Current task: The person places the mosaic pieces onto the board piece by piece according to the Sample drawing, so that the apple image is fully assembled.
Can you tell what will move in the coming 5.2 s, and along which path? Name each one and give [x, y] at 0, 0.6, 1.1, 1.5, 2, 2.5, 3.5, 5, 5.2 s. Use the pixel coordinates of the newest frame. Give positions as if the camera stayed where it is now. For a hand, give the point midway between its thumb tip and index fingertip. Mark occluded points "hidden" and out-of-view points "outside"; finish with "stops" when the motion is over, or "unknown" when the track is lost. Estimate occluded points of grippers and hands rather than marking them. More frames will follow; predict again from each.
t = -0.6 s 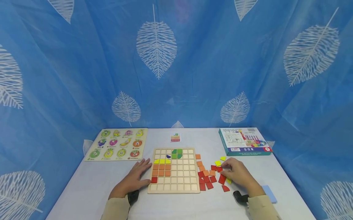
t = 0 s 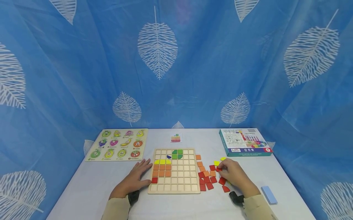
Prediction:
red square tile: [219, 169] [209, 168] [176, 173] [161, 179] stops
red square tile: [212, 167] [212, 167] [212, 167] [212, 167] [212, 167] [212, 167] [212, 168] [197, 168] [187, 171]
right hand: [220, 172] [210, 170] [177, 175] [162, 182] [163, 182] [183, 173] [215, 170] [199, 170] [188, 173]

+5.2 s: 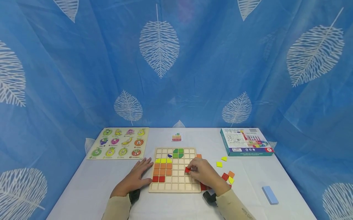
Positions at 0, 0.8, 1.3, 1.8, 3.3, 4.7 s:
red square tile: [188, 170] [168, 179] stops
right hand: [189, 172] [169, 180] [169, 180] [200, 168] [205, 184] [206, 183]

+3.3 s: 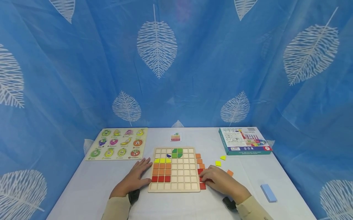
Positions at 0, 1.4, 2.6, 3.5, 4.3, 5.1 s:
red quarter-circle tile: [201, 180] hidden [184, 171] [185, 170] [180, 172] hidden
right hand: [204, 184] [205, 183] [186, 173] [183, 174] [178, 175] [160, 187]

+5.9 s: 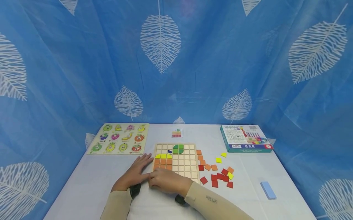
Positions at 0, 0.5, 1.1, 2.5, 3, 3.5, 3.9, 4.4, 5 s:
red square tile: [220, 176] [220, 176] [220, 176] [220, 176] [220, 176] [220, 176] [220, 177] [221, 175] [203, 171]
right hand: [151, 189] [154, 185] [154, 184] [156, 179] [190, 160] [216, 161] [218, 179] [218, 177] [202, 173]

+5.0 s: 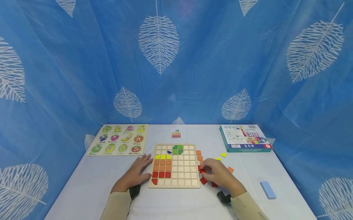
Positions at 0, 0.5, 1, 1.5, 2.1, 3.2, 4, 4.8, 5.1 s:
red square tile: [202, 171] [182, 172] [164, 179] [160, 181] stops
red square tile: [213, 177] [213, 177] [213, 177] [213, 177] [213, 177] [214, 177] [212, 175] [176, 177] [166, 179]
right hand: [202, 173] [181, 174] [164, 181] [159, 184] [179, 171] [215, 178] [211, 176] [176, 179] [165, 182]

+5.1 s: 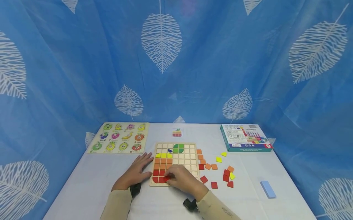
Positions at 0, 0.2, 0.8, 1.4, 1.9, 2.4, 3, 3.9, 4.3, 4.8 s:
yellow quarter-circle tile: [224, 154] [224, 154] [224, 154] [224, 154] [224, 154] [224, 155] [224, 155] [221, 155] [190, 157] [175, 156]
right hand: [166, 180] [166, 181] [166, 182] [168, 182] [188, 169] [221, 158] [223, 158] [220, 157] [190, 158] [175, 158]

